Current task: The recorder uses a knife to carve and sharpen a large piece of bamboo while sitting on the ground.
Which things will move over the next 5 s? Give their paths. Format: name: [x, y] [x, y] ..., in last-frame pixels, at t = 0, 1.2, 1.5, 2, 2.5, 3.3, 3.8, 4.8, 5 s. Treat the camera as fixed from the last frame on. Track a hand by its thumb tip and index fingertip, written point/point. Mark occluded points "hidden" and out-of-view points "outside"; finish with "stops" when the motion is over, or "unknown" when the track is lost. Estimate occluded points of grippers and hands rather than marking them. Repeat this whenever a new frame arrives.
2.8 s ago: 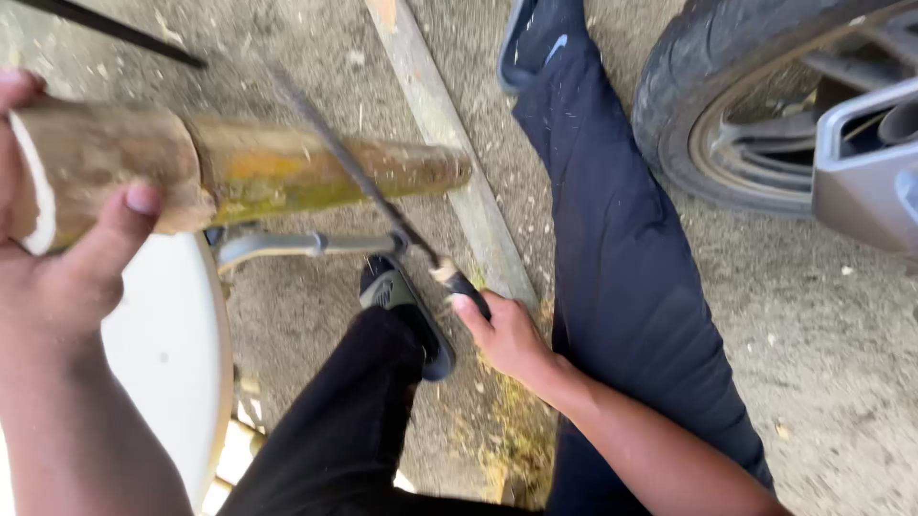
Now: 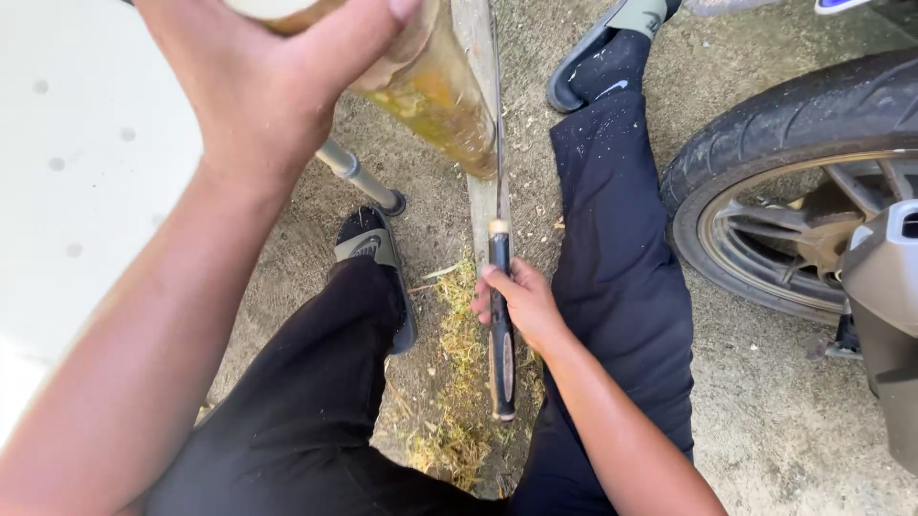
large green bamboo piece: hidden [400, 216] [389, 198] [392, 228] [377, 177] [476, 339] [489, 320] stops
long knife with black handle: [498, 222] [498, 253] [493, 244] [495, 244] [485, 235] [532, 185] [518, 190] [514, 201] [512, 194]
white plastic shower chair: [79, 172] [79, 172] [79, 172] [79, 172] [79, 172] [79, 172] [79, 172] [22, 191] outside
right hand: [487, 268]/[488, 275] [497, 278]/[492, 295] [491, 284]/[489, 309] [492, 286]/[492, 320] [488, 286]/[485, 308] [512, 225]/[478, 238] [500, 241]/[481, 247] stops

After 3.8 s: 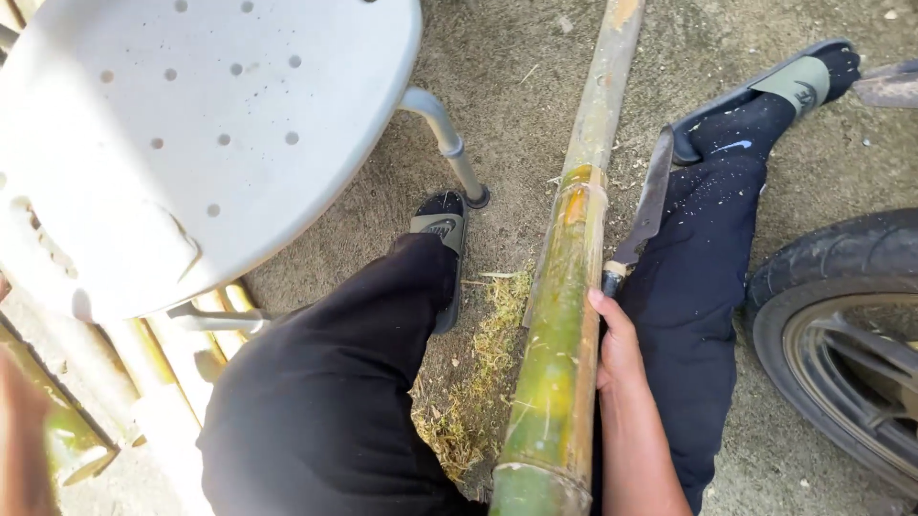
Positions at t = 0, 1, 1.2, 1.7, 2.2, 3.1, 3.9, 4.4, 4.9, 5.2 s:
large green bamboo piece: [556, 365] [564, 368] [561, 372] [583, 405] [580, 403] [522, 360] [560, 384] [537, 381] [539, 379] [527, 372]
long knife with black handle: [628, 251] [622, 260] [621, 253] [635, 267] [645, 270] [608, 292] [660, 380] [668, 397] [656, 385] [661, 361]
white plastic shower chair: [194, 136] [191, 109] [182, 110] [267, 130] stops
left hand: [20, 297]/[49, 273] [44, 237]/[58, 239] [150, 318]/[149, 326] [328, 277]/[327, 264] [353, 346]/[358, 344] [522, 453]/[479, 358] [591, 369]/[546, 311] [561, 356]/[543, 315] [569, 348]/[532, 299] [554, 351]/[540, 306]
right hand: [595, 294]/[569, 292] [596, 299]/[573, 298] [595, 297]/[575, 295] [615, 302]/[580, 298] [616, 311]/[594, 305] [596, 308]/[588, 323] [635, 429]/[635, 430] [625, 432]/[633, 452] [627, 413]/[624, 427] [644, 378]/[629, 391]

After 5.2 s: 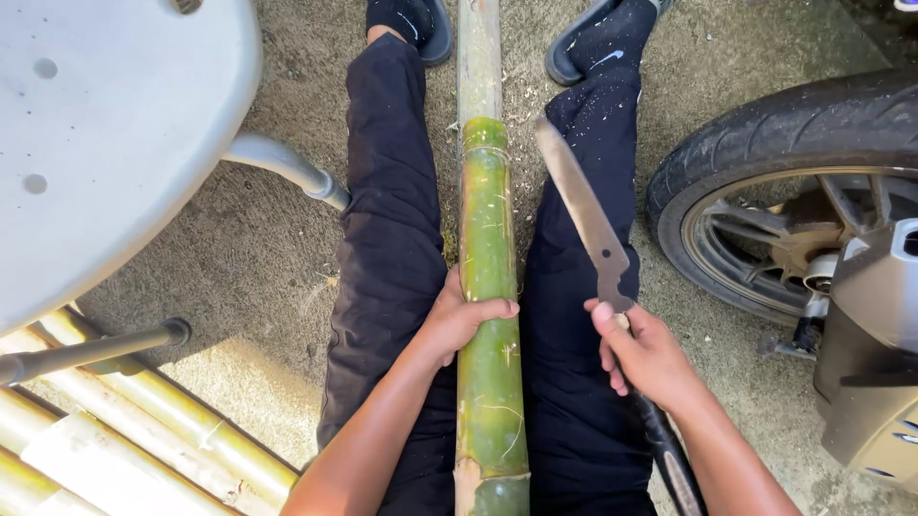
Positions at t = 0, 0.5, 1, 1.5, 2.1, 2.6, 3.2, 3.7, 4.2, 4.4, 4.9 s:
large green bamboo piece: [489, 337] [441, 352] [455, 365] [432, 357] [463, 342] [481, 339] [464, 335] [473, 355] [490, 352] [494, 348] [501, 359]
long knife with black handle: [612, 287] [618, 315] [548, 354] [512, 359] [532, 334] [540, 337] [578, 297] [595, 281] [589, 279] [601, 276] [601, 280]
left hand: [511, 308]/[482, 265] [462, 409]/[433, 312] [471, 428]/[417, 336] [427, 454]/[390, 362] [488, 362]/[436, 286] [510, 361]/[485, 299] [493, 310]/[464, 255] [515, 311]/[501, 249] [504, 334]/[534, 291] [436, 434]/[489, 399] [441, 514]/[456, 509]
right hand: [602, 308]/[589, 323] [603, 340]/[602, 362] [566, 377]/[566, 358] [496, 377]/[539, 369] [504, 344]/[551, 346] [508, 347]/[562, 353] [566, 304]/[588, 331] [602, 293]/[611, 344] [599, 291]/[611, 341] [610, 284]/[620, 335] [611, 285]/[620, 335]

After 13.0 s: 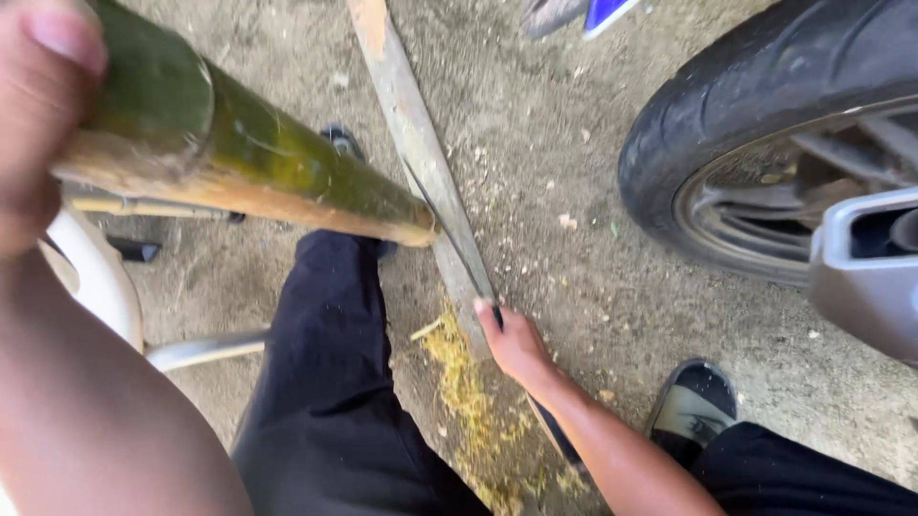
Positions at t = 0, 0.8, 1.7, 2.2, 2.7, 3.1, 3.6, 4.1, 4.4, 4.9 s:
large green bamboo piece: [251, 151] [276, 93] [287, 146] [282, 115] [284, 125] [278, 137] [278, 141] [272, 151] [252, 143] [249, 144]
long knife with black handle: [480, 294] [491, 251] [499, 319] [489, 282] [495, 300] [488, 294] [477, 286] [494, 317] [481, 306] [470, 299]
left hand: [86, 47]/[129, 59] [143, 76]/[171, 63] [127, 60]/[107, 2] [151, 56]/[132, 12] outside outside outside outside outside outside
right hand: [480, 305]/[489, 338] [493, 267]/[497, 296] [497, 331]/[493, 344] [490, 300]/[493, 328] [495, 317]/[496, 342] [490, 312]/[490, 338] [480, 306]/[484, 331] [491, 327]/[494, 357] [480, 322]/[477, 343] [474, 316]/[479, 341]

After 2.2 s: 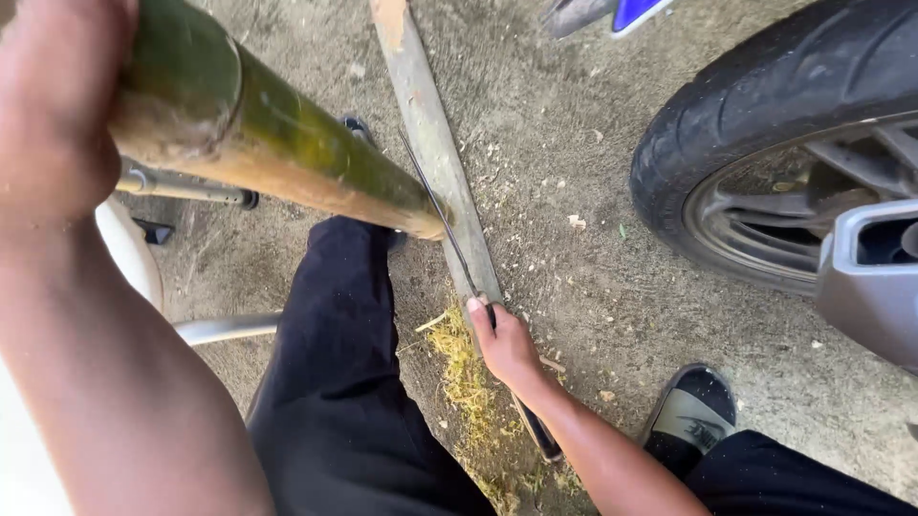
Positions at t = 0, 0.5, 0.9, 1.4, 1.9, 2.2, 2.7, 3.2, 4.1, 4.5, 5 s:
large green bamboo piece: [265, 136] [265, 146] [261, 155] [261, 159] [257, 168] [238, 161] [235, 162] [256, 180] [251, 183] [243, 177] [222, 157]
long knife with black handle: [473, 291] [480, 309] [473, 303] [463, 295] [479, 325] [466, 315] [456, 307] [472, 336] [461, 334] [455, 322] [459, 296]
left hand: [149, 87]/[134, 51] [88, 38]/outside [92, 36]/outside [85, 38]/outside [29, 14]/outside [31, 21]/[33, 12] [48, 14]/[54, 6] outside outside outside [10, 27]/outside
right hand: [474, 308]/[478, 336] [479, 325]/[481, 350] [475, 320]/[475, 346] [465, 315]/[470, 340] [476, 334]/[479, 364] [465, 330]/[463, 351] [459, 324]/[465, 348] [469, 351]/[469, 367] [457, 346]/[446, 346] [457, 344]/[456, 366] [461, 312]/[473, 341]

